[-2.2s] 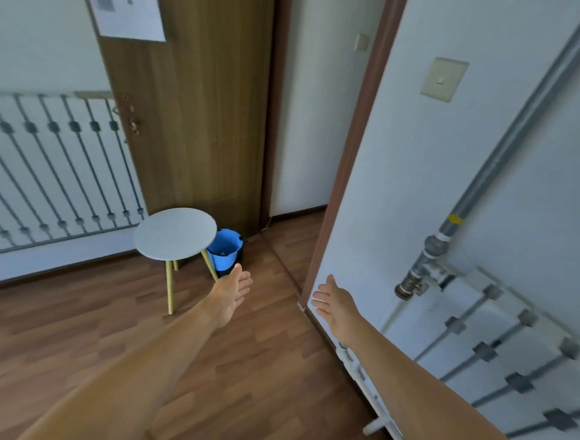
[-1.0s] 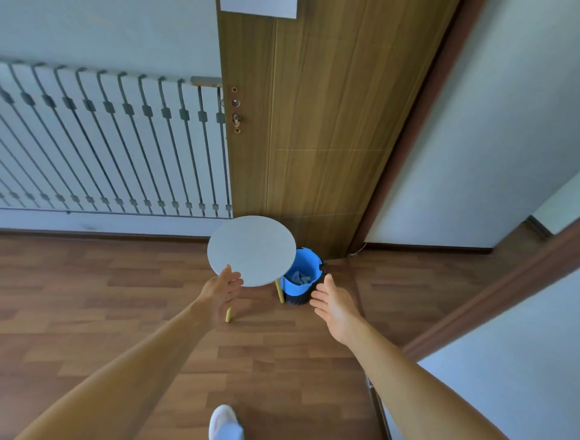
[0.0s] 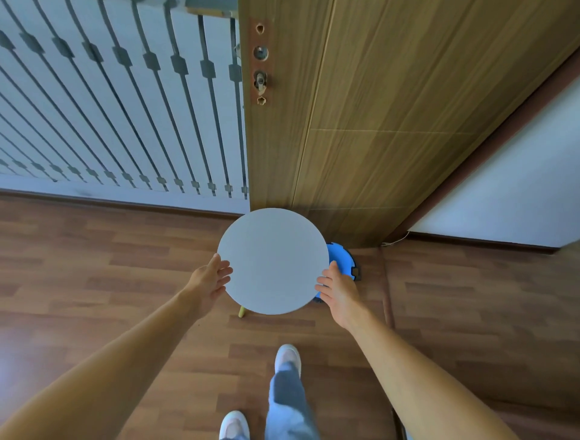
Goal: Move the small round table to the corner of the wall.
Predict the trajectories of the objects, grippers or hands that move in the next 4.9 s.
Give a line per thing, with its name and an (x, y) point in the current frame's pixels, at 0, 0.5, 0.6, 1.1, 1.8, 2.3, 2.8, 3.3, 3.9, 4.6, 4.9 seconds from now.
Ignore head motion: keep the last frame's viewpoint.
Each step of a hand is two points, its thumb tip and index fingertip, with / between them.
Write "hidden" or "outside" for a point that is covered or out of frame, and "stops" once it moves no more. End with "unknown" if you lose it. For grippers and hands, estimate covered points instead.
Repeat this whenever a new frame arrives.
small round white table with yellow legs: (273, 260) (273, 260) (273, 260) (274, 259) (273, 263) (255, 269) (202, 247) (93, 245) outside outside outside
left hand: (218, 255)/(229, 264) (233, 248)/(235, 258) (231, 248)/(232, 258) (228, 251)/(226, 258) (229, 260)/(224, 258) (203, 268)/(198, 265) (126, 260)/(117, 258) outside outside outside outside
right hand: (327, 263)/(320, 272) (329, 235)/(321, 244) (327, 234)/(320, 242) (317, 247)/(324, 249) (312, 254)/(318, 253) (298, 255)/(301, 252) (252, 221)/(257, 219) (154, 202)/(166, 196) outside outside outside

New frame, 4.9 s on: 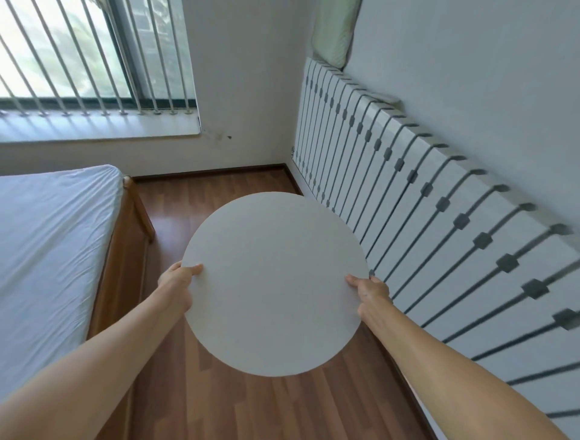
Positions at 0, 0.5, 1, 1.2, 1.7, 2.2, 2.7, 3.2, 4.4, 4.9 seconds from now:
small round white table with yellow legs: (275, 284) (251, 228) (223, 182) (218, 172) (220, 144) (222, 123) (220, 106) (227, 98) (262, 107) (268, 120)
left hand: (205, 266)/(197, 259) (195, 212)/(189, 209) (175, 163)/(171, 162) (172, 155)/(169, 155) (182, 126)/(177, 126) (190, 107)/(185, 107) (196, 89)/(192, 91) (207, 85)/(204, 84) (250, 96)/(248, 98) (258, 111)/(257, 112)
right hand: (341, 278)/(350, 275) (303, 220)/(315, 222) (267, 178)/(283, 184) (261, 169)/(272, 172) (255, 141)/(268, 147) (252, 119)/(265, 127) (247, 107)/(253, 112) (251, 99)/(255, 102) (280, 110)/(283, 115) (283, 125)/(285, 128)

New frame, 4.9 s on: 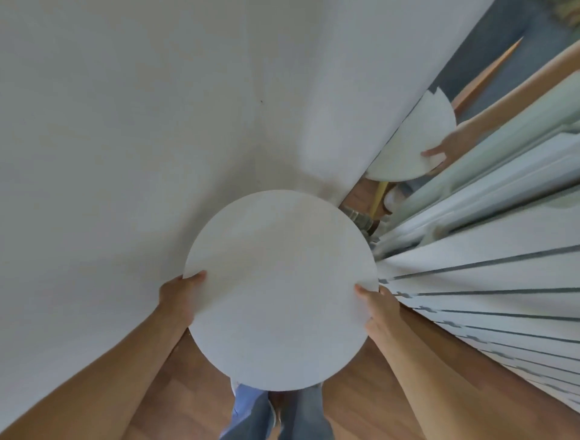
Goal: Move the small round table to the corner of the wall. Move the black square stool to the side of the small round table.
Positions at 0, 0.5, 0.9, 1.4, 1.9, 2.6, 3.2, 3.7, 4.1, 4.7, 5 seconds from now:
small round white table with yellow legs: (280, 290) (280, 268) (280, 262) (279, 263) (275, 261) (270, 270) stops
left hand: (210, 272)/(204, 272) (220, 253)/(215, 257) (222, 249)/(219, 249) (225, 268)/(222, 273) (222, 262)/(216, 270) (262, 285)/(244, 238) (261, 294)/(245, 243) (251, 247)/(242, 237) (199, 175)/(227, 187) outside/(83, 111) unknown
right hand: (353, 287)/(361, 284) (340, 270)/(348, 268) (337, 265)/(344, 265) (336, 269)/(338, 273) (331, 271)/(333, 274) (298, 283)/(310, 245) (289, 292)/(301, 247) (313, 251)/(320, 235) (349, 191)/(329, 195) (437, 61)/(346, 100) (481, 42)/(340, 104)

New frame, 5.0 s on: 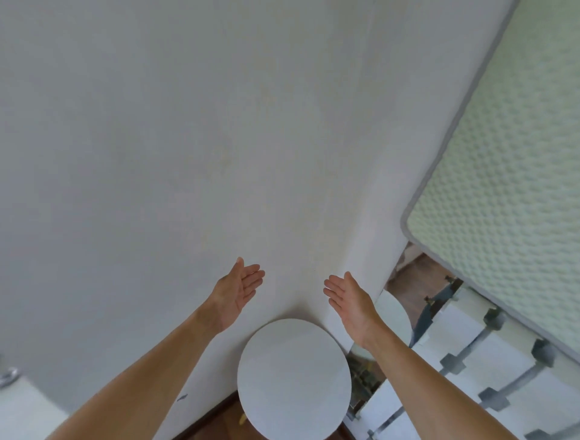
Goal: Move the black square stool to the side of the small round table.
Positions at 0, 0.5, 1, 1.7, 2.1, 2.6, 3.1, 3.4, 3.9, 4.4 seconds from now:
left hand: (240, 259)/(258, 268) (126, 327)/(158, 323) outside unknown
right hand: (344, 274)/(329, 278) (264, 295)/(248, 301) (154, 342)/(136, 353) outside unknown

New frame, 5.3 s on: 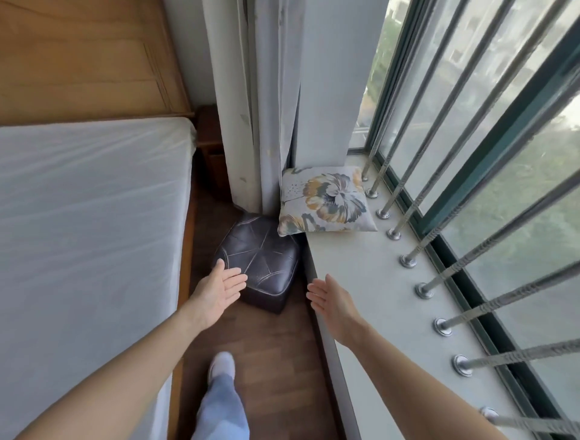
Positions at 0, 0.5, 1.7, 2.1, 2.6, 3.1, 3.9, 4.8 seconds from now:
black square leather stool: (258, 255) (258, 255) (256, 266) (250, 291) (251, 292) (252, 286) (329, 404) outside
left hand: (223, 262)/(242, 271) (219, 213)/(226, 226) (226, 267)/(217, 263) (222, 280)/(215, 281) (225, 274)/(224, 269) (221, 260)/(219, 256) (308, 326)/(304, 318) outside
right hand: (327, 278)/(312, 282) (292, 245)/(288, 252) (278, 280)/(282, 283) (281, 292)/(290, 298) (276, 284)/(284, 285) (282, 279)/(289, 285) outside unknown

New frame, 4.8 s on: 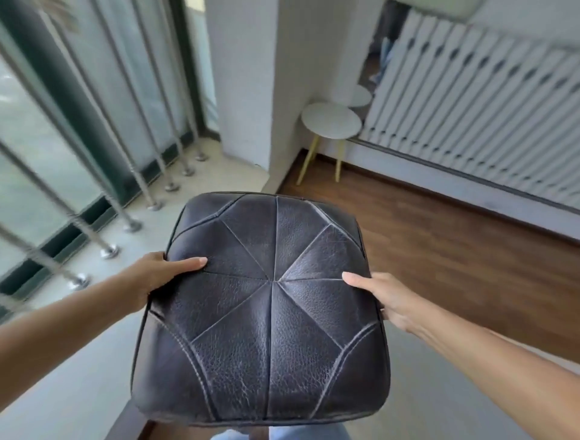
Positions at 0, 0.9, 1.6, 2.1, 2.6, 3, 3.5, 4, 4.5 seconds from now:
black square leather stool: (273, 286) (355, 179) (343, 146) (333, 172) (321, 191) (312, 196) (311, 194) (312, 191) (319, 164)
left hand: (210, 260)/(193, 268) (325, 152)/(307, 162) (319, 128)/(312, 135) (313, 157)/(309, 160) (305, 178)/(299, 183) (295, 185)/(290, 188) (293, 182)/(290, 183) (296, 178)/(285, 182) (302, 149)/(304, 154)
right hand: (339, 276)/(340, 283) (401, 186)/(399, 195) (376, 151)/(376, 158) (359, 176)/(360, 180) (343, 195)/(345, 197) (333, 198)/(335, 201) (333, 198)/(335, 199) (334, 195)/(337, 196) (347, 163)/(351, 172)

